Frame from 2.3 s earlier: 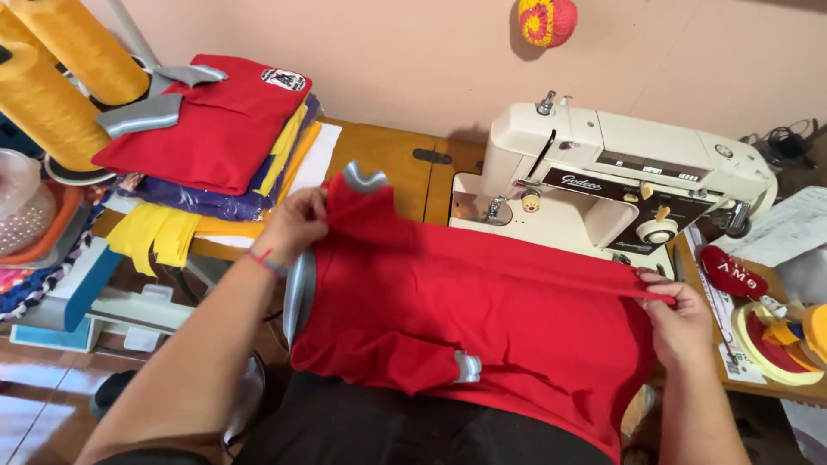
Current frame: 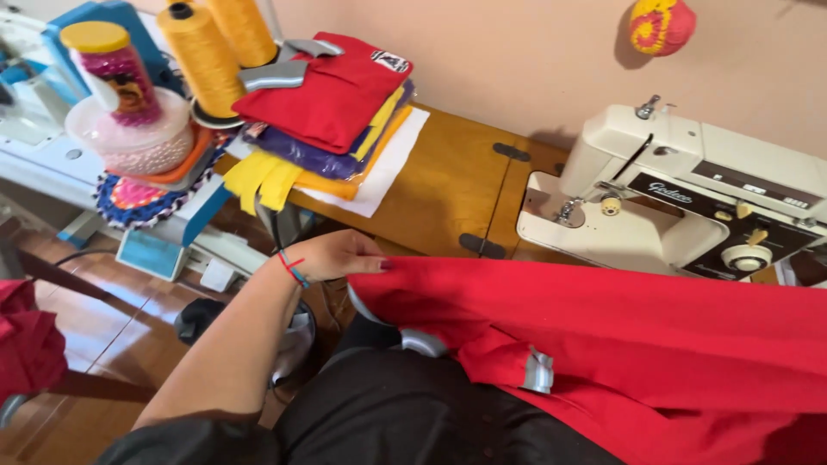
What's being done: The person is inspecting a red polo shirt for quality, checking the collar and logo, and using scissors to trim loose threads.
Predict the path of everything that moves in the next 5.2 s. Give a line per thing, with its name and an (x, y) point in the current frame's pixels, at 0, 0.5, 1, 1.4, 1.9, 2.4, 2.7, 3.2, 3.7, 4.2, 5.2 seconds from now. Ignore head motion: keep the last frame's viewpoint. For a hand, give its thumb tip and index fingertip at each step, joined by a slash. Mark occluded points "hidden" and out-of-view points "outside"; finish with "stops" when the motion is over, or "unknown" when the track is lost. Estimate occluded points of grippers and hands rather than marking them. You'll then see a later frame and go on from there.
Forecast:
red polo shirt with grey collar: (607, 336) (563, 344) (530, 301) (531, 304) (534, 302) (543, 296) (536, 286) (531, 292) (527, 291) (519, 295) (511, 289)
left hand: (389, 269)/(389, 275) (330, 223)/(335, 215) (462, 213)/(469, 205) (492, 254)/(494, 224) (485, 228)/(487, 198) (465, 212)/(463, 184) (474, 274)/(491, 255) (370, 332)/(376, 327) (322, 370)/(325, 362) (298, 298)/(304, 295) (289, 312)/(291, 293)

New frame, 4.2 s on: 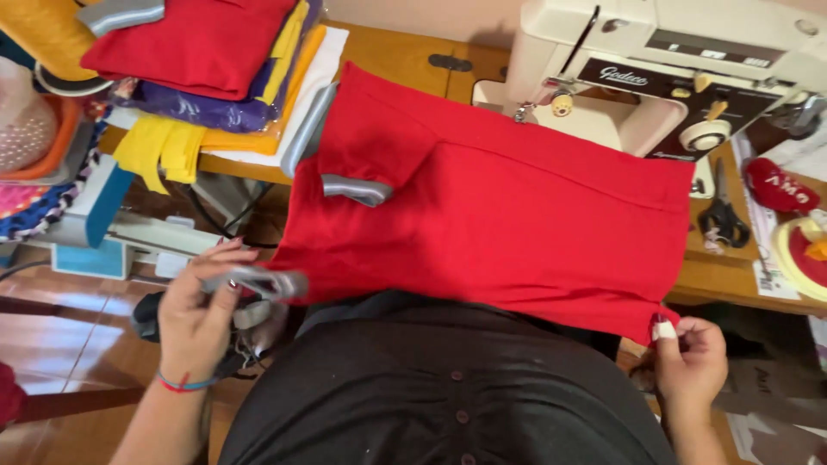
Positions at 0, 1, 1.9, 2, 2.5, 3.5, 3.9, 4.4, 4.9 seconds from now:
red polo shirt with grey collar: (485, 220) (475, 215) (469, 214) (461, 212) (465, 217) (455, 220) (445, 218) (483, 231) (507, 233)
left hand: (233, 281)/(240, 275) (232, 296)/(228, 274) (222, 307)/(227, 285) (213, 309)/(222, 292) (209, 313)/(207, 296) (193, 324)/(209, 311) (200, 323)/(212, 305) (236, 316)/(239, 304) (293, 191)/(312, 189)
right hand: (664, 323)/(677, 329) (618, 326)/(625, 317) (729, 361)/(744, 349) (723, 395)/(777, 361) (613, 358)/(613, 359) (617, 332)/(617, 336) (680, 388)/(698, 376) (607, 355)/(609, 351) (701, 350)/(710, 306)

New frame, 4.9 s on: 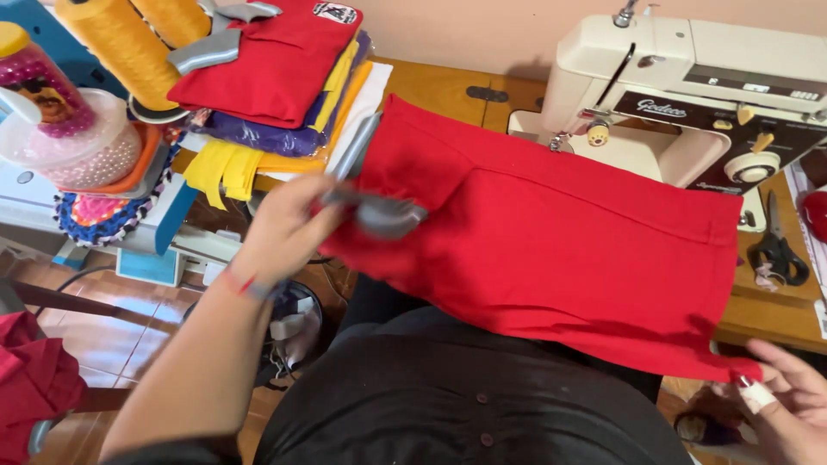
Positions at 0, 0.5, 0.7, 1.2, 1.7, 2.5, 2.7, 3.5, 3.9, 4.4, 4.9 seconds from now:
red polo shirt with grey collar: (536, 252) (536, 235) (537, 234) (542, 230) (529, 228) (522, 232) (523, 225) (509, 218) (506, 219) (515, 218) (511, 231)
left hand: (339, 203)/(356, 202) (414, 162)/(402, 156) (419, 122)/(418, 123) (385, 172)/(361, 162) (351, 185)/(340, 180) (385, 150)/(381, 126) (389, 146)/(387, 116) (452, 207)/(454, 172) (453, 207)/(455, 170) (473, 210)/(469, 157) (542, 260)/(555, 192)
right hand: (745, 386)/(754, 341) (718, 291)/(723, 294) (723, 314)/(720, 299) (692, 284)/(701, 283) (715, 290)/(727, 291) (702, 311)/(720, 313) (701, 304)/(718, 306) (697, 266)/(741, 257) (694, 249)/(727, 221) (674, 270)/(695, 238) (704, 278)/(726, 232)

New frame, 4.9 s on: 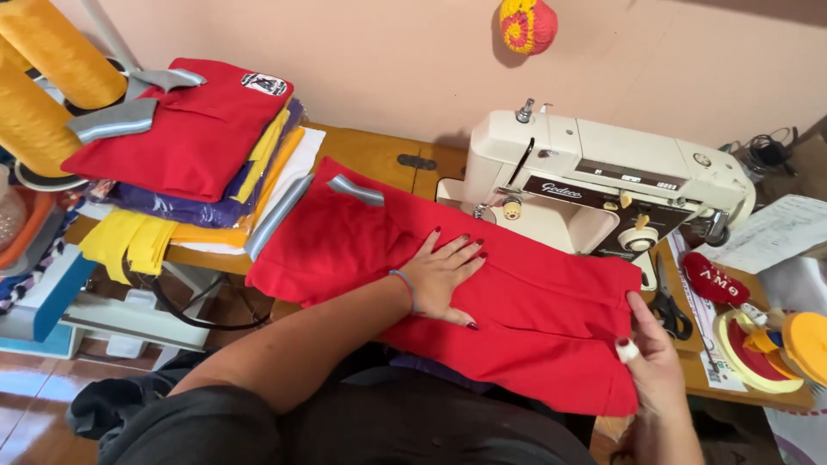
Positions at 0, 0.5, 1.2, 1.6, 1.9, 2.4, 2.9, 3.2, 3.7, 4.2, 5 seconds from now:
red polo shirt with grey collar: (446, 297) (405, 273) (393, 266) (423, 268) (417, 260) (416, 263) (411, 256) (392, 269) (386, 236) (373, 255) (371, 175)
left hand: (475, 328)/(484, 258) (504, 330)/(518, 269) (392, 345)/(391, 281) (383, 277)/(381, 237) (361, 214)/(378, 189) (356, 342)/(385, 295) (357, 309)/(379, 291) (309, 294)/(339, 279) (322, 217)/(325, 212) (309, 289)/(267, 243) (298, 226)/(272, 201)
right hand: (616, 339)/(630, 295) (522, 330)/(544, 249) (474, 249)/(469, 241) (525, 266)/(530, 247) (511, 312)/(509, 279) (510, 335)/(490, 306) (482, 304)/(465, 276) (487, 264)/(477, 268) (453, 247)/(456, 227) (432, 288)/(444, 235) (429, 182)/(424, 172)

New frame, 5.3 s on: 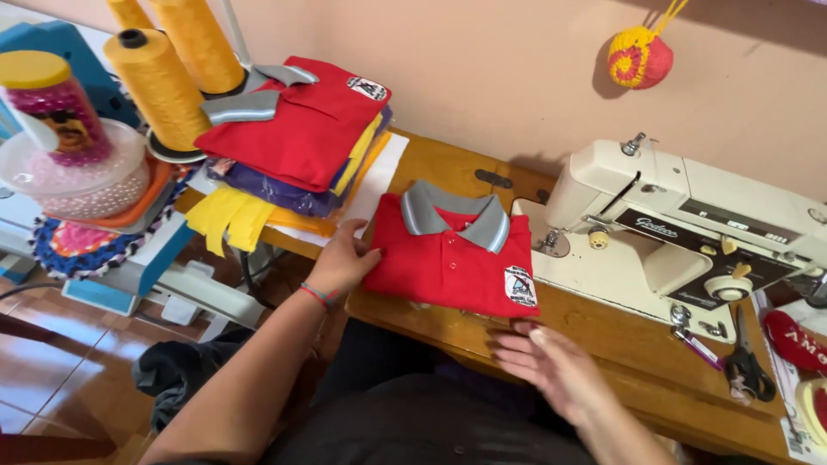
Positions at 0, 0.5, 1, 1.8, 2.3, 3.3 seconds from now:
red polo shirt with grey collar: (450, 258) (444, 257) (441, 259) (453, 264) (453, 257) (464, 280)
left hand: (379, 251)/(366, 224) (394, 229)/(377, 195) (399, 234)/(402, 213) (404, 235)/(404, 202) (400, 240)/(376, 202) (409, 241)/(412, 235)
right hand: (532, 334)/(513, 326) (520, 287)/(527, 256) (520, 296)/(517, 272) (527, 292)/(535, 248) (522, 289)/(535, 255) (510, 271)/(508, 263)

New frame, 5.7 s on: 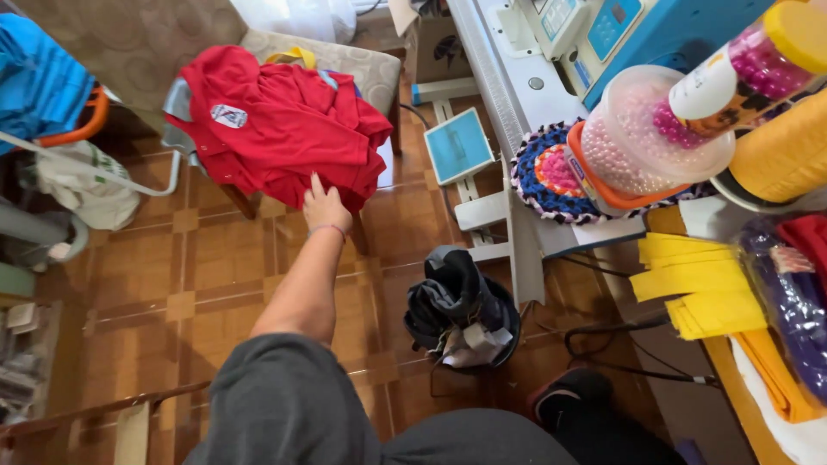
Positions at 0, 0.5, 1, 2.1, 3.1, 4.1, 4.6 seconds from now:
red polo shirt with grey collar: (284, 127) (285, 125) (266, 178) hidden hidden hidden outside
left hand: (342, 207)/(337, 191) (315, 143)/(315, 133) outside outside unknown

